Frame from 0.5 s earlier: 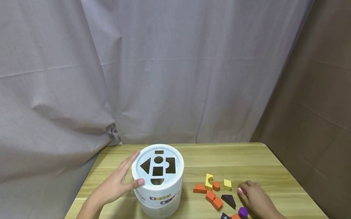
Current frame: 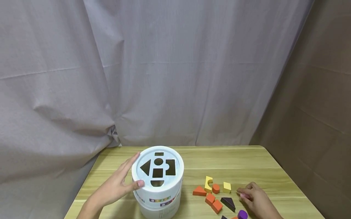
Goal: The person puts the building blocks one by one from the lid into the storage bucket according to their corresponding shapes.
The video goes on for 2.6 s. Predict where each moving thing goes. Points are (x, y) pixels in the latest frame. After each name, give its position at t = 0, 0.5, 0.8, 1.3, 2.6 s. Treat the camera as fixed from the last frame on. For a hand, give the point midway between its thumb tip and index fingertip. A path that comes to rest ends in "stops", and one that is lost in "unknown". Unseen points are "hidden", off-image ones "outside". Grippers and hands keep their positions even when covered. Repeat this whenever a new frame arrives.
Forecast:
pink semicircle block: (242, 195) (244, 191) (240, 187) (230, 181) (180, 172)
right hand: (242, 193) (243, 188) (240, 188) (233, 182) (185, 169)

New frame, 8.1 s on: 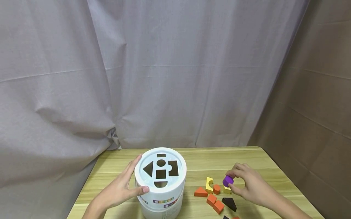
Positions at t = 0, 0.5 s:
purple cylinder block: (228, 181) (212, 171)
right hand: (233, 182) (217, 171)

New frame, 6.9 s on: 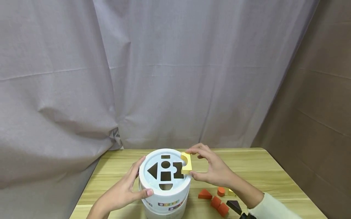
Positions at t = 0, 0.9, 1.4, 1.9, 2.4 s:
yellow arch block: (187, 163) (179, 172) hidden hidden hidden
right hand: (193, 162) (186, 164) (194, 162) (209, 167) (211, 180)

